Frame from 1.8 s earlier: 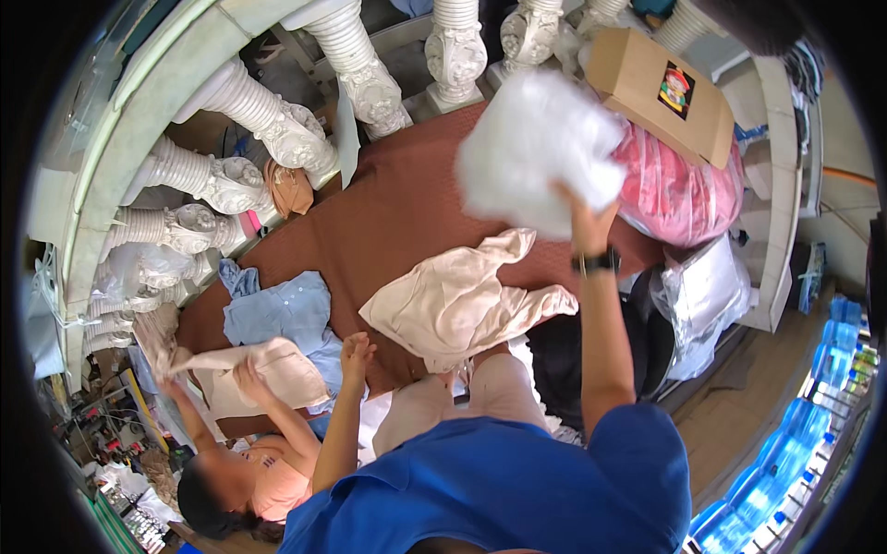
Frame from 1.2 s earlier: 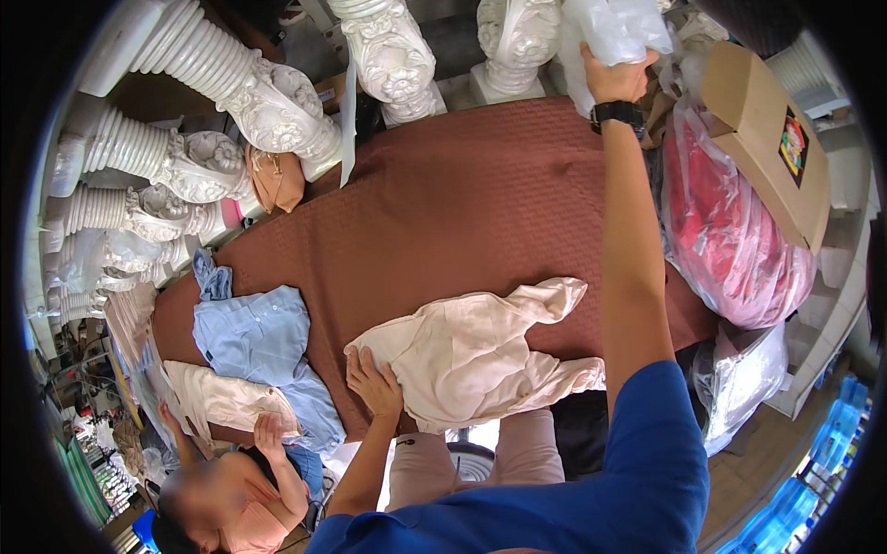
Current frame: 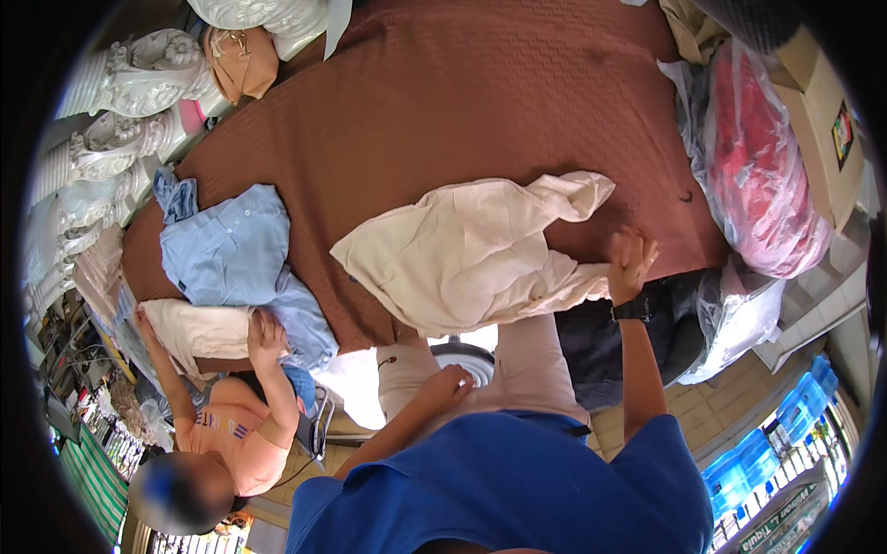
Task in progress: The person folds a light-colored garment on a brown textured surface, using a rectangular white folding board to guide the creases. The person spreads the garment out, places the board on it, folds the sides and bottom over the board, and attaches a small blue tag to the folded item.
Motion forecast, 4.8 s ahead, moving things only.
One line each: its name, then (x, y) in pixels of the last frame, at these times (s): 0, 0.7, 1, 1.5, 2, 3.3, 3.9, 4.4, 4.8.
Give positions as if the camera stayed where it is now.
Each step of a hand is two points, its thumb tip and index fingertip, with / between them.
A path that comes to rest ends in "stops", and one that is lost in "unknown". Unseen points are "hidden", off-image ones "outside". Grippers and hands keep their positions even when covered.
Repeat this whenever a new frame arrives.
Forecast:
cream long-sleeved shirt: (464, 256) (464, 256) (464, 256) (464, 256) (464, 256) (496, 256) (458, 223) (439, 209) (446, 279)
left hand: (471, 383)/(469, 376) (473, 329)/(464, 320) (472, 327)/(463, 315) (467, 333)/(459, 319) (475, 333)/(474, 319) (412, 339)/(402, 332) (253, 286)/(233, 295) (201, 343)/(151, 301) (262, 416)/(195, 363)
right hand: (616, 240)/(626, 228) (642, 241)/(656, 230) (640, 236)/(654, 226) (643, 238)/(654, 226) (645, 221)/(650, 208) (596, 251)/(606, 233) (761, 184)/(767, 164) (798, 150)/(790, 131) (512, 375)/(557, 321)

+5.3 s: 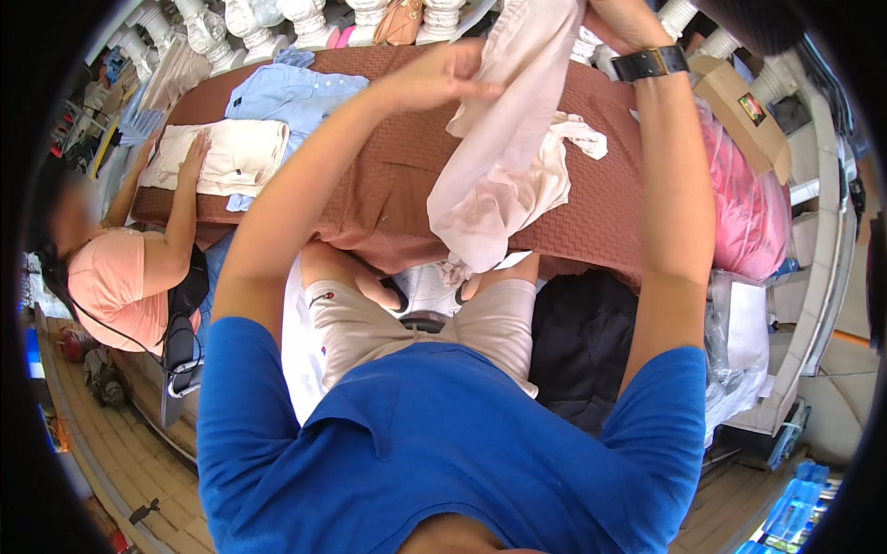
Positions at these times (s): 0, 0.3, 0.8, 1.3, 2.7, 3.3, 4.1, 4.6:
cream long-sleeved shirt: (509, 138) (530, 106) (552, 139) (519, 110) (486, 88) (543, 130) (524, 106) (514, 61)
left hand: (510, 92)/(516, 68) (497, 76)/(497, 55) (417, 79)/(419, 79) outside (332, 41)/(338, 15) (440, 65)/(450, 59) (390, 25)/(390, 17) outside
right hand: outside outside (757, 75)/(753, 75) (755, 108)/(739, 99) (769, 39)/(762, 39) (763, 86)/(756, 88) (740, 77)/(734, 81) (789, 63)/(776, 62)

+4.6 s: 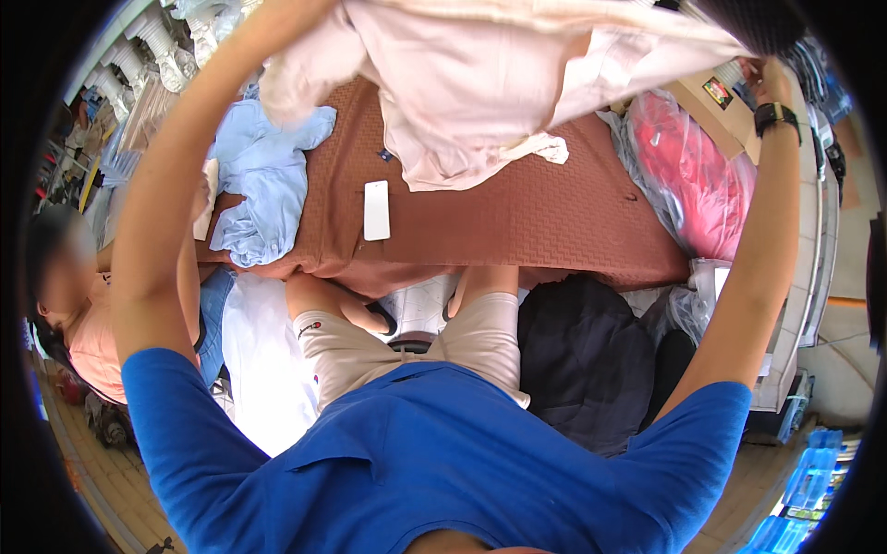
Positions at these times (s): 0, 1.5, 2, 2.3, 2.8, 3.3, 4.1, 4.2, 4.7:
cream long-sleeved shirt: (478, 76) (504, 102) (366, 138) (208, 107) (423, 168) (469, 194) (459, 199) (460, 214) (464, 220)
right hand: (760, 44)/(747, 45) (773, 62)/(768, 44) (568, 0)/outside (492, 7)/outside (552, 50)/(548, 23) (585, 101)/(585, 90) (484, 148)/(494, 126) (485, 150)/(492, 129) (492, 150)/(491, 131)

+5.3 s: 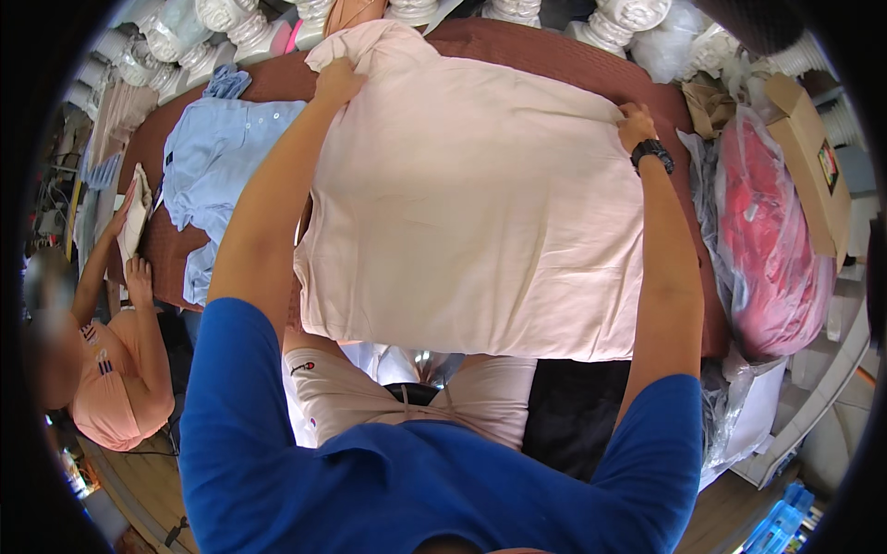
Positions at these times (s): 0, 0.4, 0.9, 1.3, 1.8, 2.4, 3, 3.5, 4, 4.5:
cream long-sleeved shirt: (474, 208) (477, 208) (473, 216) (486, 213) (487, 226) (480, 214) stops
white rectangular folding board: (757, 409) (757, 409) (757, 409) (757, 409) (757, 409) (757, 409) (757, 409) (761, 414) (608, 263) (478, 253)
clear plastic sleeve bag: hidden hidden hidden (754, 419) (754, 419) (754, 419) (754, 419) (758, 421) (582, 272) (445, 291)
left hand: (372, 74)/(353, 67) (336, 96)/(324, 85) (286, 246)/(272, 244) (309, 299)/(306, 307) (293, 310)/(286, 310) (383, 178)/(370, 141) (380, 178)/(370, 141) (374, 183)/(368, 147) (467, 268)/(499, 256) (385, 258)/(389, 228)
right hand: (630, 117)/(627, 106) (645, 136)/(660, 115) (640, 314)/(660, 315) (629, 318)/(639, 325) (643, 336)/(654, 339) (588, 191)/(617, 169) (737, 377)/(761, 378) (753, 410)/(755, 406) (551, 281)/(561, 278) (463, 265)/(460, 242)

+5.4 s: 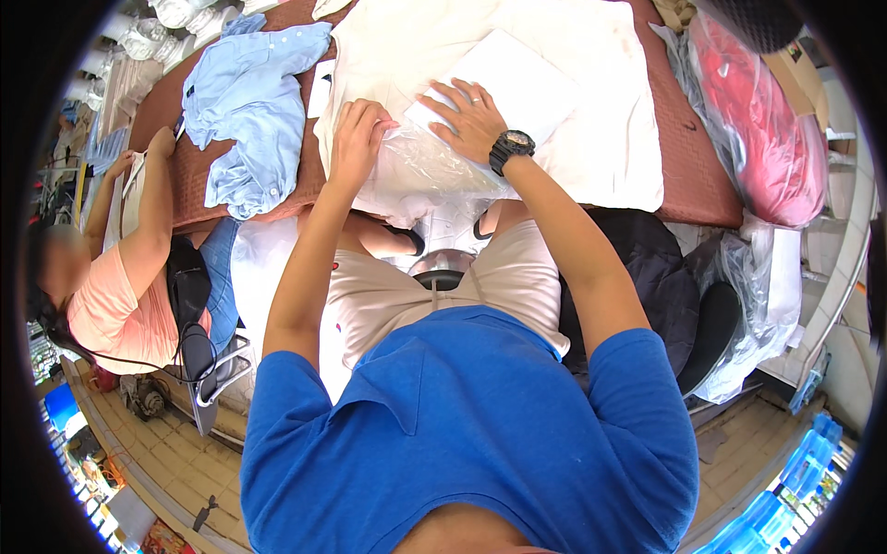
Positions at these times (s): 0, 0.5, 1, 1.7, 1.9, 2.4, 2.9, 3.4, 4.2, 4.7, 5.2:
left hand: (392, 120)/(385, 117) (386, 132)/(380, 131) (364, 162)/(348, 149) (415, 161)/(422, 155) (405, 172)/(416, 165) (451, 195)/(459, 178) (409, 228)/(417, 222) (344, 154)/(340, 162) (348, 156)/(347, 152) (342, 152)/(346, 156) (379, 147)/(379, 140)

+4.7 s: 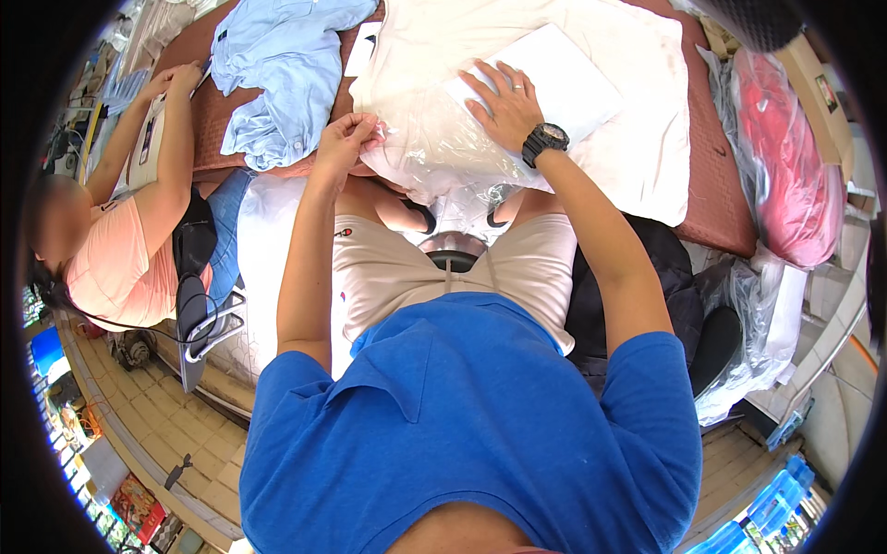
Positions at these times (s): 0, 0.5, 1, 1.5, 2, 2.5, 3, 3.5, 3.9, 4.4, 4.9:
white rectangular folding board: (535, 91) (536, 90) (529, 98) (541, 119) (559, 137) (570, 138) (559, 121) (461, 107) stops
clear plastic sleeve bag: (480, 127) (495, 127) (495, 116) (523, 119) (549, 135) (576, 139) (592, 132) (724, 214) (764, 289) (775, 308) (768, 303)
left hand: (375, 116)/(377, 120) (417, 115)/(418, 108) (451, 117)/(431, 109) (459, 117)/(442, 93) (494, 104)/(485, 87) (510, 82)/(502, 81) (493, 66)/(477, 69) (400, 68)/(385, 78) (393, 69)/(379, 82) (397, 70)/(384, 81) (397, 69)/(386, 79)
right hand: (473, 103)/(466, 73) (479, 88)/(472, 73) (590, 76)/(605, 67) (634, 113)/(636, 115) (641, 159)/(642, 162) (640, 162)/(648, 161) (665, 153)/(662, 156) (787, 263)/(784, 260) (806, 337)/(810, 334) (802, 309)/(814, 317) (789, 287)/(795, 299)

